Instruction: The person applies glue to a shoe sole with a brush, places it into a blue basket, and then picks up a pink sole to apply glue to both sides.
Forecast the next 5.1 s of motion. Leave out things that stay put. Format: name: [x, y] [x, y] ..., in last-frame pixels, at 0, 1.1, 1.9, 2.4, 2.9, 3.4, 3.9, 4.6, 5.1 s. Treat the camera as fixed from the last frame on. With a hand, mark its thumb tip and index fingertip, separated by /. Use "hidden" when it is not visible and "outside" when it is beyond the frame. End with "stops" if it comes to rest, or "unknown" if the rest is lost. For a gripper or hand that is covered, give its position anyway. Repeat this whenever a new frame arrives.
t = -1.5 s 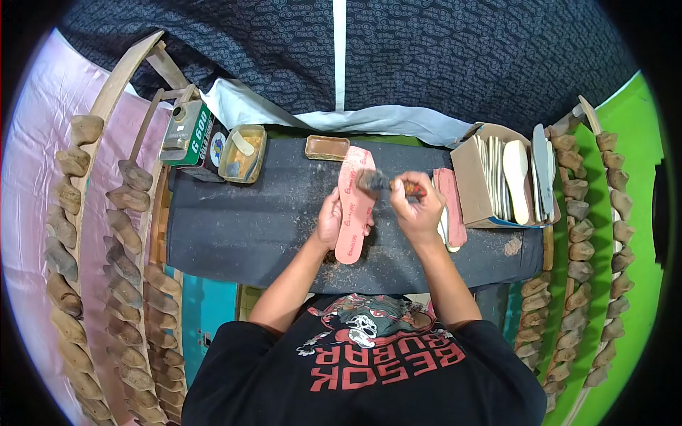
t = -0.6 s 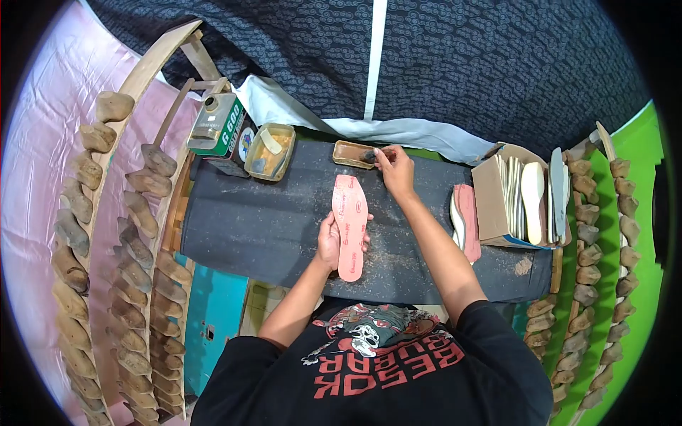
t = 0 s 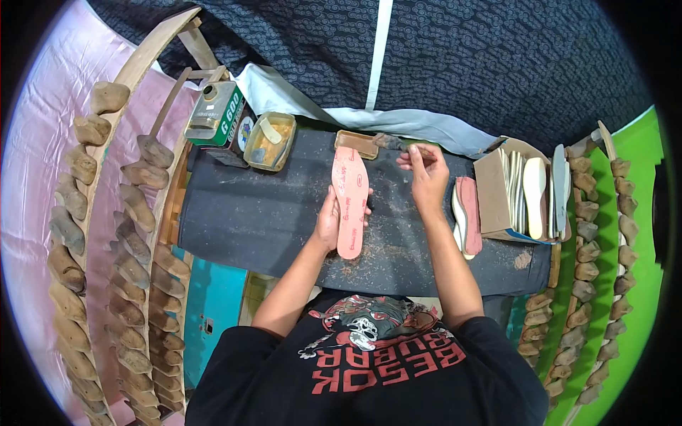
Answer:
pink printed shoe sole: [351, 201] [387, 194] [383, 195] [385, 193] [391, 197] [391, 195] [389, 196] stops
glue brush with orange handle: [403, 146] [435, 176] [421, 199] [435, 188] [444, 181] [443, 188] [438, 201] [422, 206] [419, 191]
left hand: [329, 186]/[361, 181] [368, 173]/[400, 183] [364, 174]/[395, 180] [367, 173]/[399, 182] [374, 176]/[405, 185] [371, 173]/[405, 182] [369, 175]/[403, 181] [373, 180]/[401, 182] [374, 184]/[401, 188]
right hand: [412, 148]/[413, 146] [448, 177]/[450, 177] [431, 193]/[433, 195] [446, 187]/[447, 187] [455, 182]/[455, 184] [454, 188]/[455, 190] [449, 201]/[451, 202] [430, 203]/[432, 203] [426, 188]/[428, 188]

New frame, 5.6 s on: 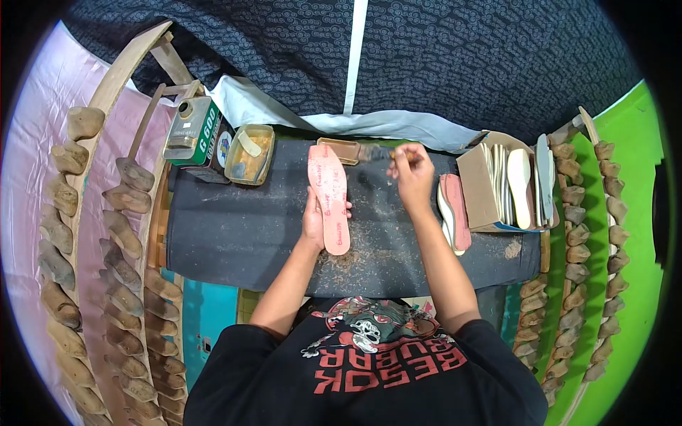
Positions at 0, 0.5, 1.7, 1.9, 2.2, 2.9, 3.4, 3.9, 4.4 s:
pink printed shoe sole: [331, 199] [319, 200] [360, 171] [358, 170] [362, 174] [369, 181] [368, 179] [366, 180] [353, 176]
glue brush with orange handle: [388, 154] [364, 152] [390, 195] [395, 200] [408, 195] [399, 191] [402, 197] [404, 207] [397, 217]
left hand: [308, 186]/[337, 182] [294, 190]/[323, 185] [336, 156]/[366, 158] [336, 154]/[367, 158] [338, 158]/[365, 155] [345, 165]/[376, 162] [343, 164]/[372, 161] [339, 164]/[365, 158] [332, 162]/[361, 160]
right hand: [398, 149]/[397, 152] [367, 144]/[370, 149] [406, 187]/[405, 190] [410, 191]/[410, 194] [422, 188]/[422, 192] [413, 189]/[413, 190] [413, 195]/[416, 195] [415, 202]/[418, 204] [408, 210]/[410, 212]

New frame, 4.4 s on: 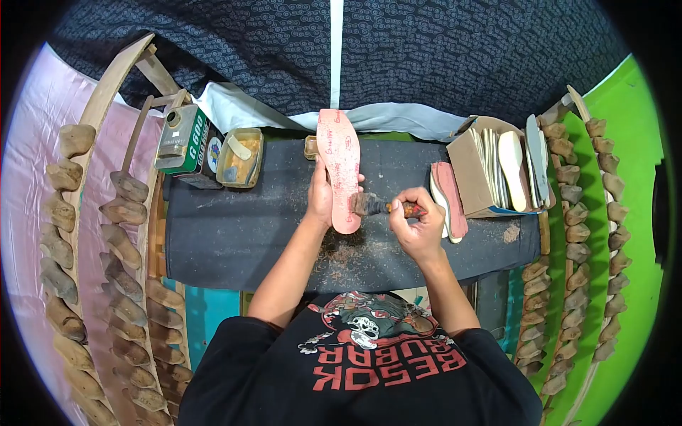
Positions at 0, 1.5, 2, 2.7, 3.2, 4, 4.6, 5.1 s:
pink printed shoe sole: [341, 170] [332, 175] [307, 188] [316, 166] [340, 149] [341, 152] [355, 155] [352, 156]
glue brush with orange handle: [386, 207] [370, 208] [356, 148] [370, 167] [383, 200] [382, 206] [388, 182] [392, 201]
left hand: [319, 158]/[348, 154] [306, 160]/[338, 159] [282, 177]/[309, 167] [294, 157]/[322, 148] [315, 138]/[346, 135] [317, 139]/[347, 138] [335, 143]/[365, 141] [327, 143]/[361, 142]
right hand: [397, 199]/[399, 200] [378, 204]/[382, 205] [355, 144]/[361, 145] [392, 162]/[390, 161] [396, 194]/[395, 196] [398, 195]/[396, 198] [407, 176]/[404, 178] [411, 192]/[410, 195]

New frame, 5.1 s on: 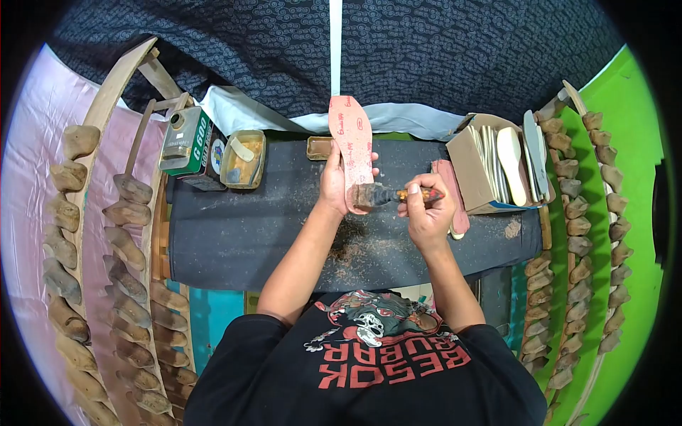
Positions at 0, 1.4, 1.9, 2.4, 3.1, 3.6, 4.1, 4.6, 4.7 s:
pink printed shoe sole: [355, 153] [351, 155] [354, 154] [359, 157] [359, 156] [366, 164] [368, 166] [372, 173] [370, 176]
glue brush with orange handle: [395, 195] [401, 209] [408, 211] [414, 196] [410, 198] [402, 197] [395, 203] [401, 167] [412, 151]
left hand: [329, 142]/[363, 140] [325, 141]/[356, 136] [329, 142]/[360, 139] [334, 143]/[366, 143] [336, 144]/[367, 144] [346, 152]/[377, 156] [349, 155]/[380, 157] [351, 160]/[381, 161] [351, 163]/[379, 164]
right hand: [413, 185]/[413, 188] [417, 199]/[415, 202] [420, 200]/[422, 204] [426, 188]/[426, 192] [418, 191]/[420, 192] [413, 190]/[416, 187] [405, 201]/[407, 196] [415, 157]/[417, 157] [421, 144]/[423, 145]

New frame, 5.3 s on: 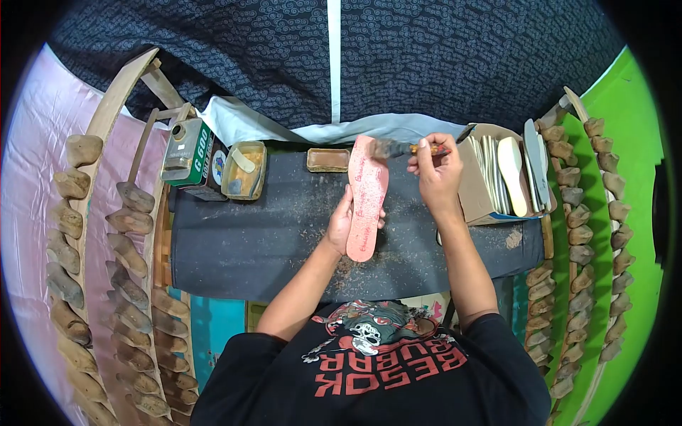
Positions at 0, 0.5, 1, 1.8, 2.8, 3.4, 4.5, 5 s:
pink printed shoe sole: [367, 198] [335, 214] [302, 224] [367, 250] [376, 236] [311, 314] [296, 407] [292, 417]
glue brush with orange handle: [408, 149] [379, 151] [347, 165] [348, 160] stops
left hand: [346, 186]/[375, 190] [315, 205]/[339, 199] [281, 218]/[303, 210] [356, 233]/[377, 253] [321, 235]/[339, 233] [271, 337]/[274, 324] outside outside
right hand: [422, 142]/[424, 143] [388, 146]/[390, 147] [358, 156]/[358, 157] [421, 190]/[382, 194] [422, 197]/[401, 211] [325, 286]/[328, 290] [276, 389]/[281, 388] [280, 405]/[285, 403]

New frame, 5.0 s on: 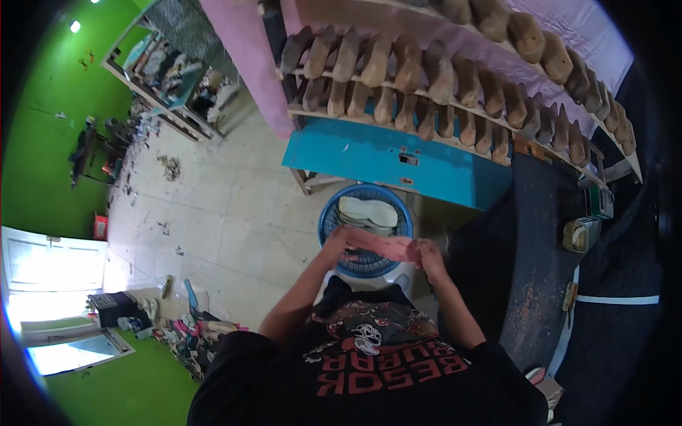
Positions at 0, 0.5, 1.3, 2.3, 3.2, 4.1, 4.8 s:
pink printed shoe sole: [382, 246] [360, 235] [368, 210] [372, 208] [374, 212] hidden hidden
left hand: [349, 227]/[354, 229] [335, 215]/[336, 218] [355, 217]/[350, 197] [361, 235]/[362, 211] [367, 263]/[370, 257] [494, 337]/[497, 334] [546, 315]/[546, 319]
right hand: [419, 242]/[415, 246] [382, 241]/[385, 238] [387, 224]/[385, 214] [396, 237]/[395, 222] [409, 319]/[410, 316] [505, 365]/[509, 358] [536, 356]/[537, 352]

